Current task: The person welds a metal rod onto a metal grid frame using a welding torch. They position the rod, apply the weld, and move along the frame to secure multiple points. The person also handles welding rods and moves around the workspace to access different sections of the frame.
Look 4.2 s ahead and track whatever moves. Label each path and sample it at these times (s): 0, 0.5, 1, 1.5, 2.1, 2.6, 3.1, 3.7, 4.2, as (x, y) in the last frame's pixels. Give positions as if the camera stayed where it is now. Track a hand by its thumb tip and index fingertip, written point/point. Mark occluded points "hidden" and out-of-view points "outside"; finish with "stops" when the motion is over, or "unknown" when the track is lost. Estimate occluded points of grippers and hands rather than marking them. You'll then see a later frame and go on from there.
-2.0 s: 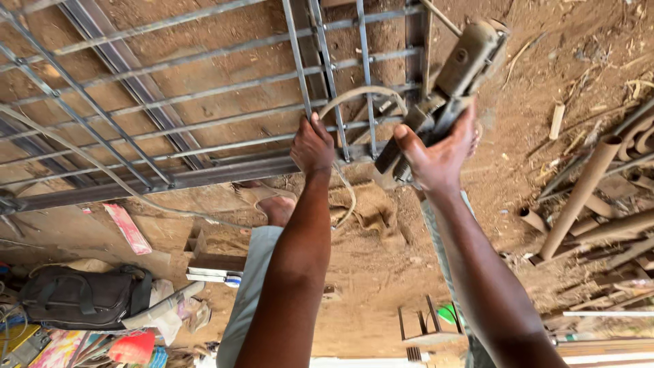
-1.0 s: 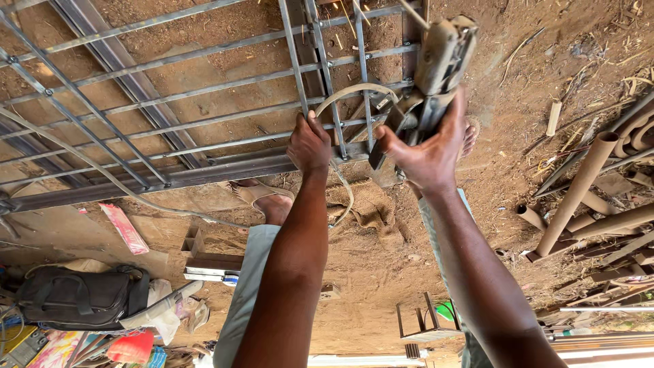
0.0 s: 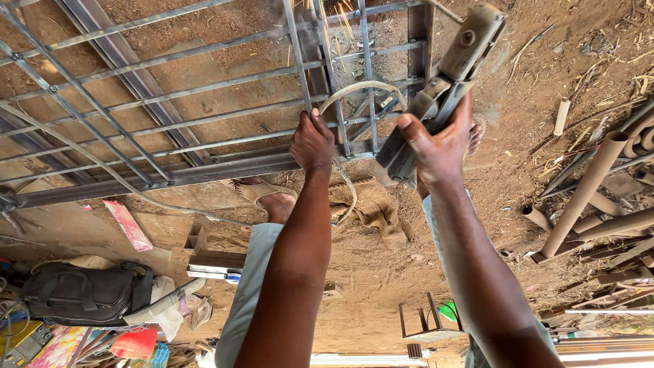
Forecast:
welding electrode holder: (443, 94) (453, 87) (456, 85) (455, 79) (454, 78) (465, 85) (483, 49) (484, 44) (487, 41)
right hand: (401, 118)/(448, 75) (420, 111)/(452, 71) (426, 104)/(451, 69) (426, 99)/(453, 64) (424, 98)/(453, 62) (429, 107)/(470, 68) (454, 64)/(506, 24) (461, 54)/(510, 21) (468, 47)/(499, 11)

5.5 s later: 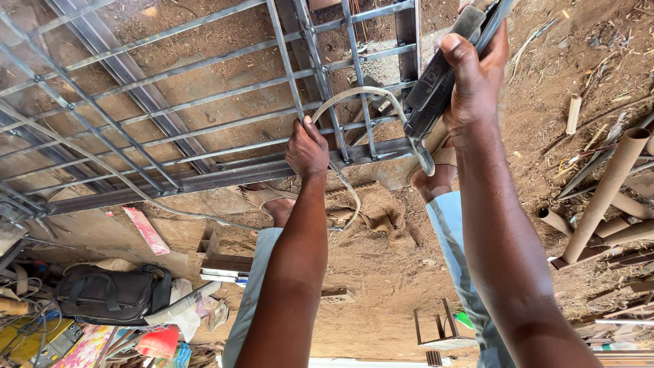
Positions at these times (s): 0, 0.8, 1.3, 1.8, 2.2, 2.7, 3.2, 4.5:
welding electrode holder: (471, 36) (503, 45) (350, 59) (276, 58) (279, 42) (254, 37) (239, 22) (239, 26)
thin square steel rod: (286, 59) (289, 63) (270, 63) (274, 58) (263, 51) (262, 27) (257, 15) (260, 19)
left hand: (306, 119)/(306, 131) (307, 124)/(307, 129) (283, 108)/(291, 120) (282, 85)/(296, 95) (266, 62)/(282, 84) (262, 33)/(276, 51) (260, 27)/(272, 49) (260, 28)/(278, 49)
right hand: (451, 43)/(479, 2) (443, 85)/(529, 18) (344, 90)/(361, 45) (273, 94)/(285, 27) (272, 73)/(282, 10) (255, 66)/(258, 4) (238, 54)/outside (234, 52)/outside

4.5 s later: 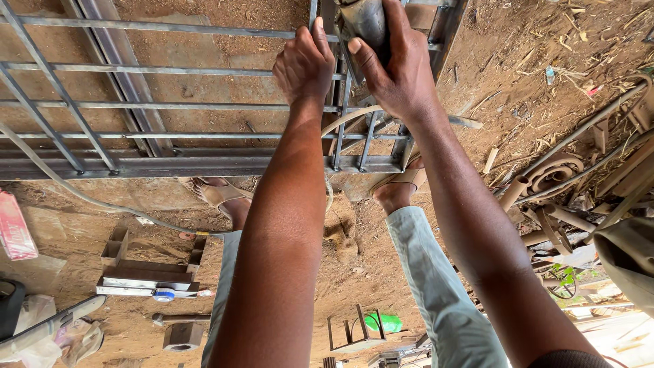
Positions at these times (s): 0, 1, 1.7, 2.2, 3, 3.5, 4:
welding electrode holder: (365, 20) (360, 13) (333, 17) (327, 20) (324, 19) stops
left hand: (315, 21)/(317, 46) (314, 22)/(317, 47) (308, 28)/(310, 39) (320, 43)/(305, 29) (317, 33)/(306, 32) (319, 29)/(317, 39) (323, 40)/(315, 44)
right hand: (349, 42)/outside (346, 32)/outside (325, 48)/outside (318, 48)/(340, 1) (316, 42)/outside (316, 38)/outside (312, 33)/outside

